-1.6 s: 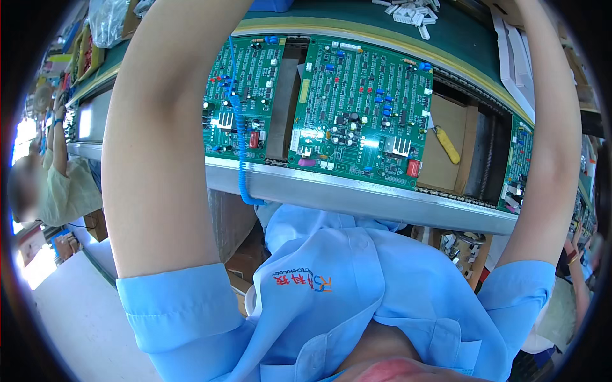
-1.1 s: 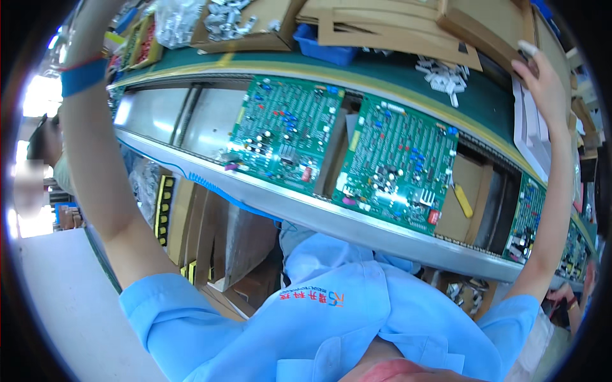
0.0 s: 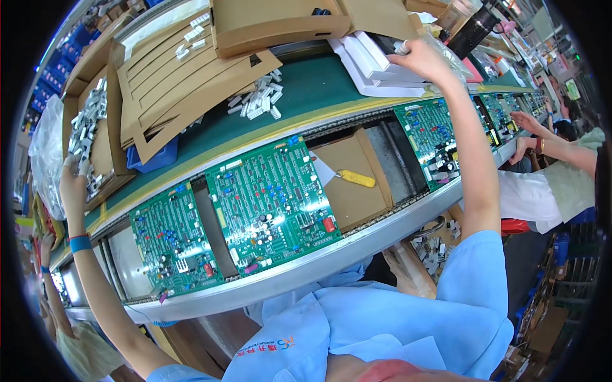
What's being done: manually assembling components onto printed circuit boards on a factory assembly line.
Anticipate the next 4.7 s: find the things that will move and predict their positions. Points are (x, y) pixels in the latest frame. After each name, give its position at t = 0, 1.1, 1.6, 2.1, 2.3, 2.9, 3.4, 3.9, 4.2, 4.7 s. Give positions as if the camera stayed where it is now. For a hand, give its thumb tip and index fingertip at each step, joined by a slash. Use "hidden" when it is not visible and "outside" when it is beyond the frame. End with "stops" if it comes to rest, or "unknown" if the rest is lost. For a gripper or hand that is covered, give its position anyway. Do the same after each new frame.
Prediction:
black square component: hidden (293, 165) (254, 232) (259, 231) (259, 233) stops
grey metal parts: (80, 166) (193, 215) (193, 237) (193, 242) (194, 243) (219, 242) hidden hidden hidden hidden
left hand: (85, 160)/(79, 153) (193, 222)/(189, 202) (190, 247)/(190, 228) (191, 252)/(189, 234) (193, 253)/(191, 234) (216, 254)/(215, 235) (242, 244)/(240, 230) (243, 248)/(243, 234) (241, 251)/(242, 241) (191, 130)/(191, 113)
right hand: (391, 59)/(404, 56) (294, 165)/(287, 158) (265, 245)/(255, 224) (271, 238)/(264, 224) (267, 241)/(265, 225) (268, 234)/(254, 214) (287, 217)/(267, 192) (296, 210)/(269, 188) (294, 216)/(271, 199) (284, 215)/(273, 201)

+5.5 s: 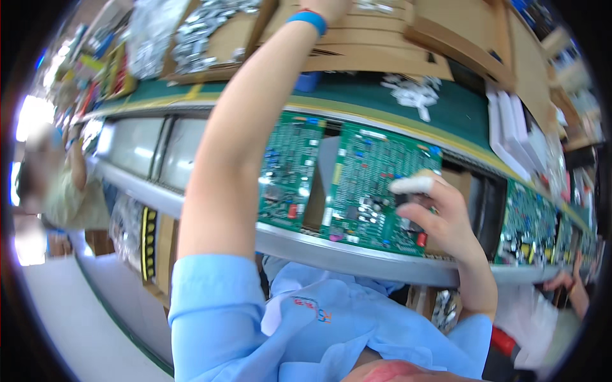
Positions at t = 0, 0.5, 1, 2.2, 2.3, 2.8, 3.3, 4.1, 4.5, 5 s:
black square component: (403, 200) (402, 194) (401, 186) (226, 171) (230, 175) (237, 181) stops
grey metal part: hidden hidden (221, 41) hidden hidden hidden (213, 179) hidden hidden hidden
left hand: outside (219, 16)/(217, 3) (205, 46)/(216, 37) (167, 102)/(173, 96) (163, 116)/(169, 101) (174, 140)/(180, 128) (209, 180)/(214, 150) (215, 184)/(231, 162) (215, 145)/(227, 120) (389, 87)/(386, 88)
right hand: (399, 215)/(395, 192) (400, 207)/(396, 181) (400, 200)/(394, 177) (237, 174)/(230, 162) (238, 178)/(233, 166) (243, 183)/(241, 171) (275, 174)/(261, 153) (317, 160)/(304, 140) (432, 107)/(427, 90) (419, 110)/(425, 100)

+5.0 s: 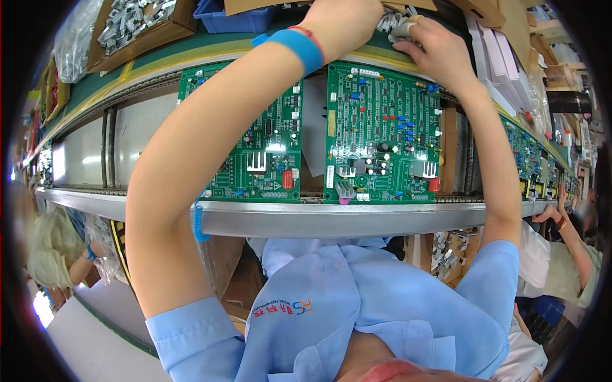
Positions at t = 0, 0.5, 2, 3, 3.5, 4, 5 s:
green circuit board: (258, 134) (258, 134) (258, 134) (255, 130) (264, 124) stops
white plastic connectors: hidden hidden (183, 161) (182, 159) (181, 158) outside outside
left hand: (364, 19)/(360, 20) (380, 22)/(372, 24) (169, 170)/(166, 170) (177, 163)/(178, 177) (184, 152)/(175, 169) outside outside
right hand: (400, 43)/(406, 33) (416, 36)/(414, 26) (222, 62)/(228, 55) (466, 83)/(466, 73) (528, 95)/(528, 91) outside outside

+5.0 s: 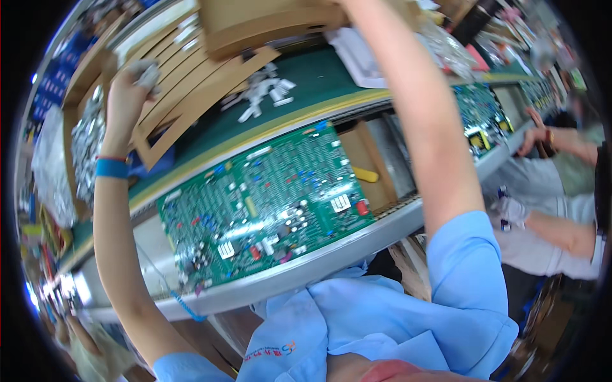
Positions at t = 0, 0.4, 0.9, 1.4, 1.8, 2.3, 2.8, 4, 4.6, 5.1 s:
white plastic connectors: (149, 76) (169, 131) (232, 204) (235, 215) (234, 223) (240, 224) (251, 226) hidden hidden hidden
black and blue capacitor: hidden (318, 62) (299, 230) (301, 233) (300, 233) (300, 235) (302, 233) hidden hidden hidden
black and blue capacitor: hidden (337, 63) hidden hidden hidden hidden hidden (376, 204) (355, 198) (348, 218)
left hand: (155, 72)/(158, 65) (167, 133)/(176, 121) (227, 210)/(229, 196) (231, 224)/(231, 214) (237, 227)/(232, 224) (238, 234)/(234, 222) (250, 237)/(245, 224) (317, 238)/(313, 231) (321, 237)/(311, 231) (327, 258)/(322, 250)
right hand: outside (293, 43)/(283, 49) (306, 232)/(291, 223) (315, 234)/(308, 226) (312, 236)/(308, 227) (315, 235)/(316, 232) (314, 235)/(312, 226) (396, 207)/(390, 197) (357, 210)/(347, 187) (352, 226)/(350, 208)

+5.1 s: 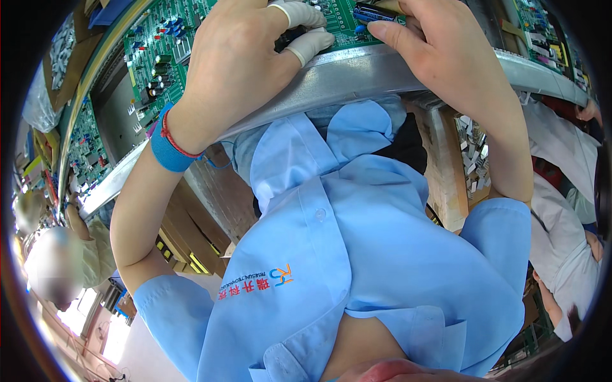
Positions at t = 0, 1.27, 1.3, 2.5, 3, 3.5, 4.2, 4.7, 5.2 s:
white plastic connectors: hidden (99, 155) (100, 153) (125, 122) hidden hidden hidden (182, 102) (182, 102)
black and blue capacitor: (375, 14) (173, 87) (174, 85) (175, 88) hidden hidden hidden hidden hidden
left hand: (321, 52)/(312, 30) (101, 149)/(108, 119) (103, 148)/(110, 119) (124, 134)/(120, 116) (165, 107)/(161, 100) (167, 104)/(161, 99) (145, 117)/(134, 89) (159, 50)/(161, 19) (155, 56)/(155, 27)
right hand: (380, 29)/outside (167, 96)/(157, 90) (167, 95)/(157, 90) (168, 92)/(165, 86) (219, 59)/(207, 41) (239, 49)/(225, 34) (498, 10)/outside (499, 132)/(502, 129) (492, 128)/(498, 124)

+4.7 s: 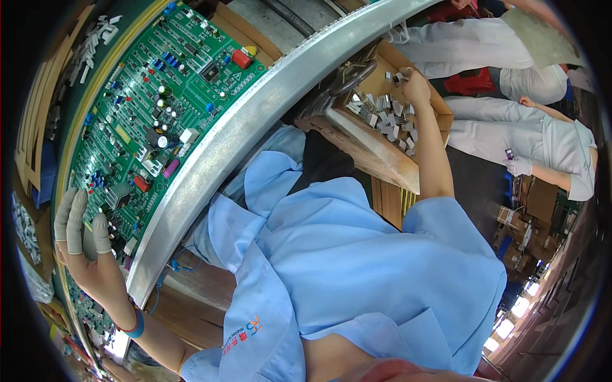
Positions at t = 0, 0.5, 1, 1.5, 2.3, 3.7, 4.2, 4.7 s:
aluminium heat sink: hidden (394, 77) (314, 36) (191, 108) (186, 113) (186, 111) (172, 121) (182, 120)
left hand: (93, 217)/(80, 195) (94, 221)/(81, 202) (91, 237)/(74, 225) (96, 272)/(83, 264) (96, 266)/(84, 258) (99, 261)/(88, 251) (100, 255)/(88, 247) (100, 255)/(88, 245)
right hand: (400, 80)/(402, 75) (393, 81)/(397, 74) (326, 51)/(314, 4) (212, 101)/(183, 88) (204, 99)/(187, 95) (208, 97)/(173, 98) (196, 107)/(169, 103) (208, 100)/(169, 110)

